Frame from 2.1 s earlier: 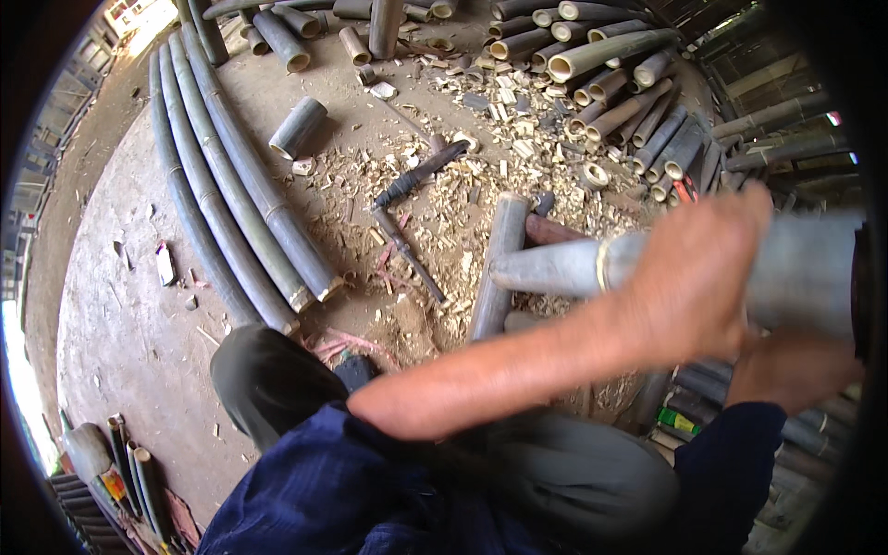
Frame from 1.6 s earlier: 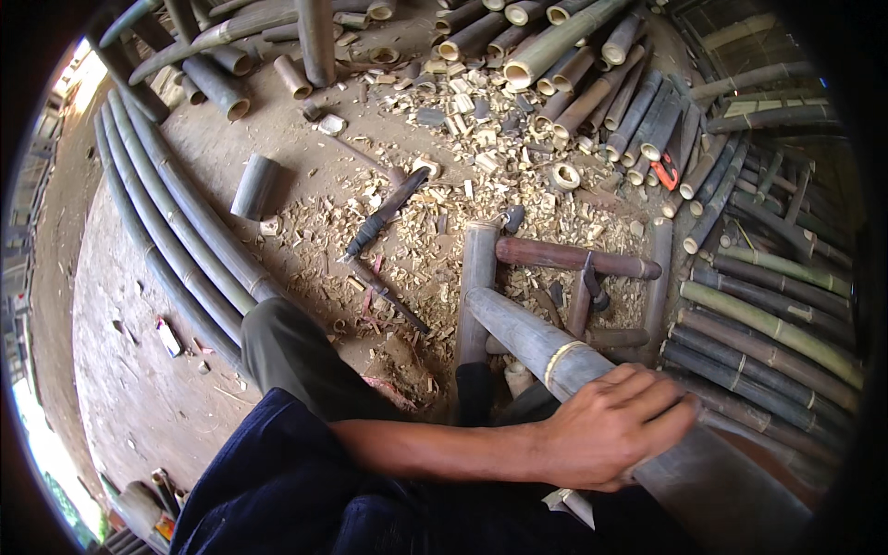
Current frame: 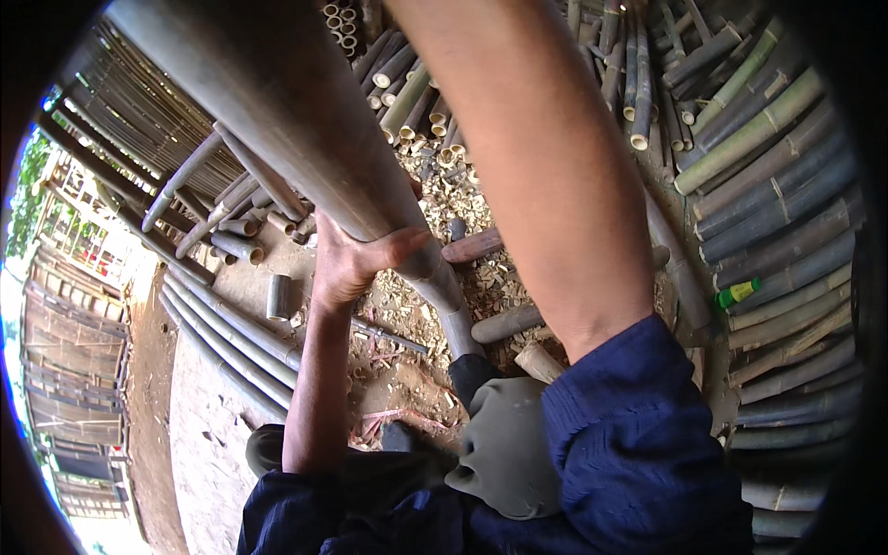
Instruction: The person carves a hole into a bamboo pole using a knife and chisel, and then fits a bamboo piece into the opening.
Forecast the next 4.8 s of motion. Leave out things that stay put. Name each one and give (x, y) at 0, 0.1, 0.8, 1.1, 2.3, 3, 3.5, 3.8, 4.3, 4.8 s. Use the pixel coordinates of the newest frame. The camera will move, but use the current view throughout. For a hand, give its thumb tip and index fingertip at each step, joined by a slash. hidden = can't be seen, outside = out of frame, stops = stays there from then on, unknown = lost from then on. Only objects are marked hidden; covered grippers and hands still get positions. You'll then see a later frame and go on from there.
long gray bamboo pole: (326, 153) (327, 145) (608, 184) (580, 140) (479, 184) (489, 153) (494, 137) stops
curved carving knife with wrapped wooden handle: (539, 240) (539, 240) (539, 240) (539, 240) (539, 240) (550, 235) (566, 246) (574, 232) (524, 245) (517, 301)
left hand: (427, 238)/(401, 183) (422, 237)/(400, 180) (469, 298)/(465, 238) (471, 258)/(439, 222) (435, 447)/(410, 427) (476, 259)/(446, 241) (518, 294)/(512, 263) (553, 323)/(546, 293) (526, 286)/(515, 252) (511, 319)/(518, 267)

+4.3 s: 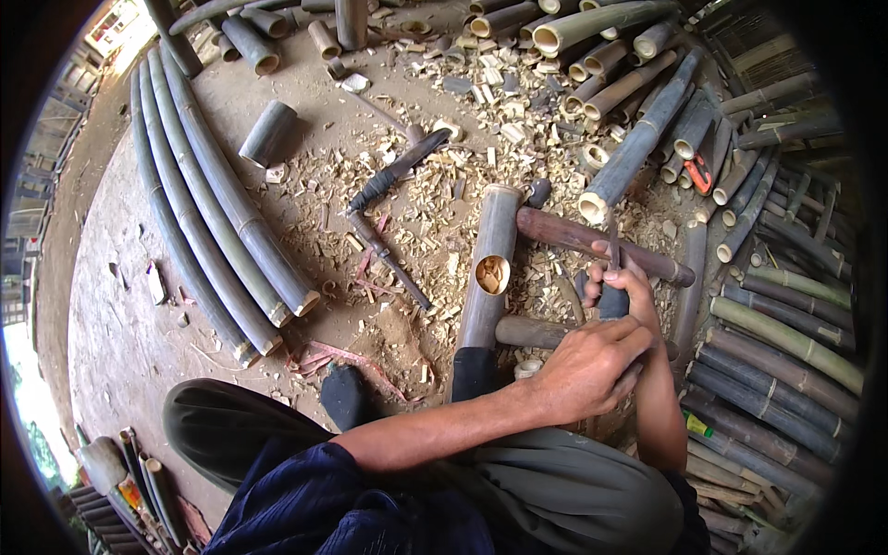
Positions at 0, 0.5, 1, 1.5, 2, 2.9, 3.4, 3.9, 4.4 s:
curved carving knife with wrapped wooden handle: (613, 289) (534, 290) (523, 232) (536, 280) (503, 355) (565, 279) (537, 215) (509, 344) (493, 335)
left hand: (627, 375)/(646, 342) (546, 340)/(583, 293) (540, 262)/(543, 188) (563, 314)/(564, 230) (498, 356)/(560, 328) (549, 328)/(587, 282) (530, 260)/(523, 194) (505, 354)/(548, 326) (451, 395)/(436, 349)
right hand: (595, 275)/(591, 250) (554, 315)/(563, 297) (551, 253)/(552, 237) (560, 301)/(557, 289) (496, 355)/(495, 353) (542, 297)/(552, 282) (506, 251)/(509, 240) (489, 336)/(486, 339) (505, 320)/(486, 328)

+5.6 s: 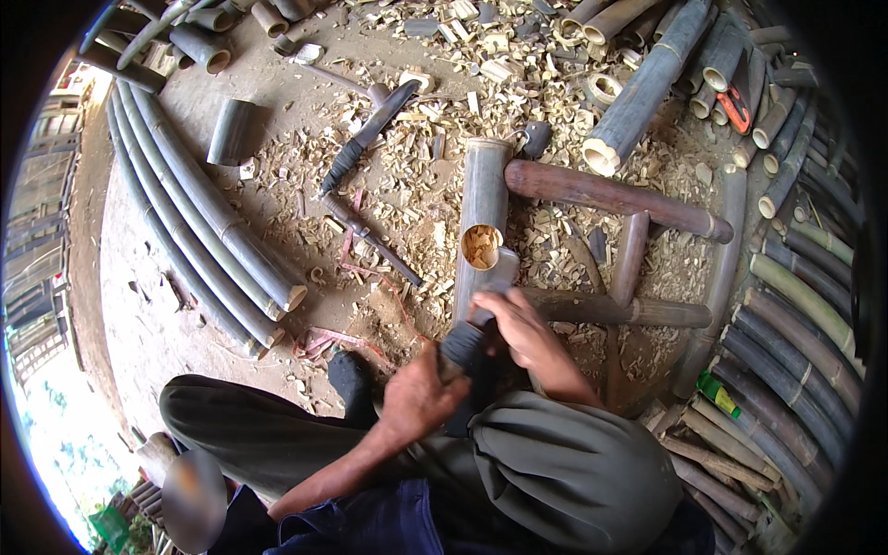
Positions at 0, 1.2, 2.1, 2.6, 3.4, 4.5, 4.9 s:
curved carving knife with wrapped wooden handle: (469, 333) (460, 314) (480, 286) (546, 261) (541, 235) (529, 323) (530, 322)
left hand: (465, 381)/(438, 358) (435, 365)/(428, 359) (468, 281)/(465, 270) (435, 236)/(414, 227) (469, 211)/(447, 201) (489, 286)/(463, 266) (489, 279)/(464, 266)
right hand: (481, 292)/(479, 299) (472, 279)/(469, 292) (491, 243)/(465, 239) (539, 289)/(556, 251) (550, 237)/(534, 224) (511, 301)/(499, 304) (510, 295)/(499, 299)

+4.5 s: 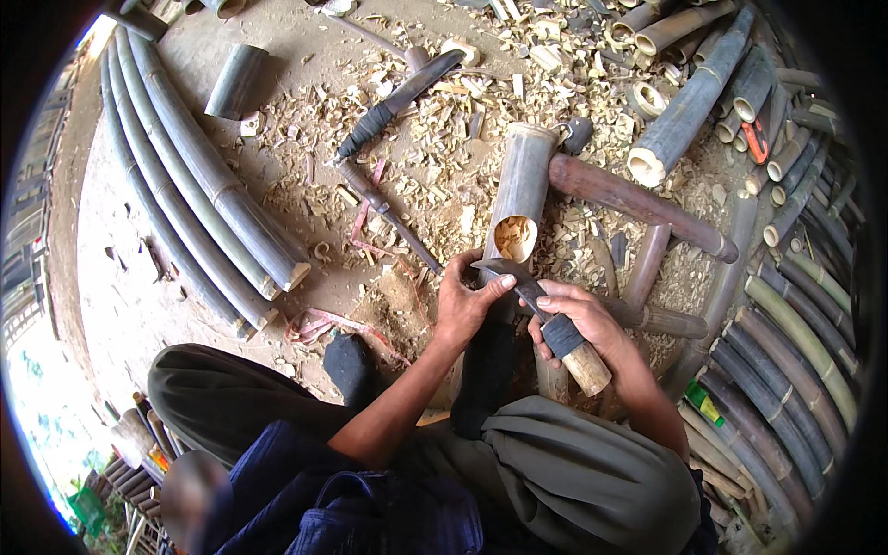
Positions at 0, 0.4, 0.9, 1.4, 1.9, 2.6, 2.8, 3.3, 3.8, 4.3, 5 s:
curved carving knife with wrapped wooden handle: (552, 322) (553, 321) (548, 315) (537, 310) (541, 327) (553, 313) (557, 309) (611, 219) (594, 214) (569, 217) (603, 362)
left hand: (513, 280)/(480, 255) (513, 273)/(481, 254) (512, 262)/(481, 256) (512, 254)/(485, 257) (520, 266)/(480, 251) (541, 253)/(471, 244) (540, 245)/(472, 237) (507, 203)/(475, 210) (534, 214)/(475, 208) (490, 192)/(472, 185) (387, 139)/(399, 133)
right hand: (542, 300)/(525, 301) (541, 293)/(526, 296) (539, 287)/(524, 288) (531, 282)/(521, 280) (540, 307)/(527, 298) (554, 297)/(549, 285) (561, 299)/(555, 282) (610, 230)/(591, 208) (592, 228)/(577, 211) (567, 227)/(553, 209) (607, 354)/(618, 352)

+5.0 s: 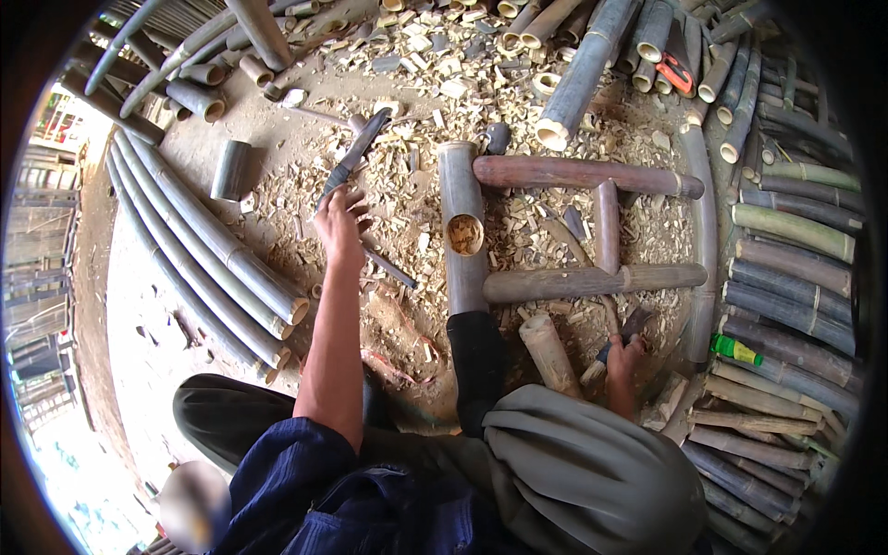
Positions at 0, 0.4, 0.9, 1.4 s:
long gray bamboo pole: (588, 62) (588, 62) (603, 45) (586, 110)
left hand: (345, 192)/(355, 186) (447, 243)/(445, 220) (462, 218)/(504, 242) (487, 379)/(437, 342)
right hand: (615, 337)/(627, 333) (609, 179)/(618, 180) (543, 155)/(531, 155) (588, 128)/(553, 139)

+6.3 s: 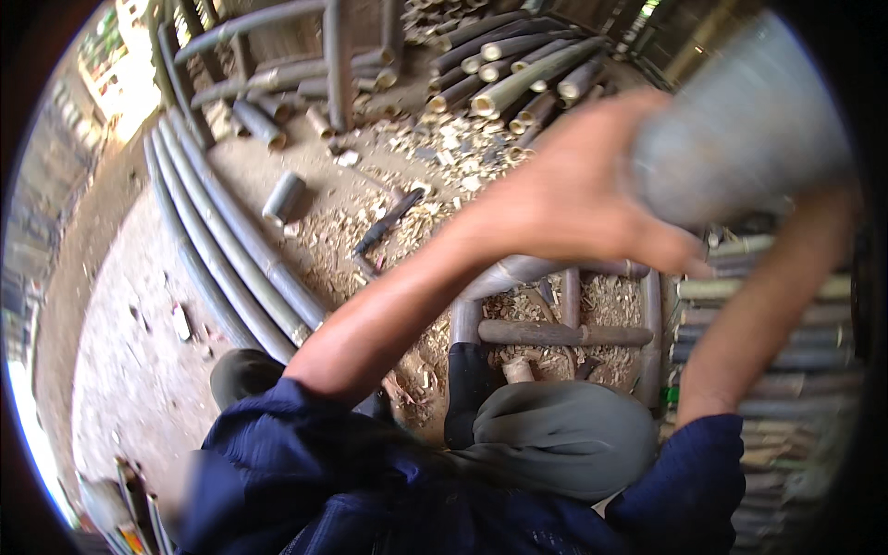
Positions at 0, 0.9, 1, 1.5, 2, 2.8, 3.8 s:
long gray bamboo pole: (708, 155) (571, 106) (673, 137) (702, 232) (603, 148) (559, 198) (580, 159)
left hand: (684, 271)/(674, 136) (552, 253)/(545, 184) (579, 268)/(576, 198) (650, 278)/(638, 188) (441, 403)/(392, 333) (436, 428)/(403, 382) (532, 404)/(532, 398)

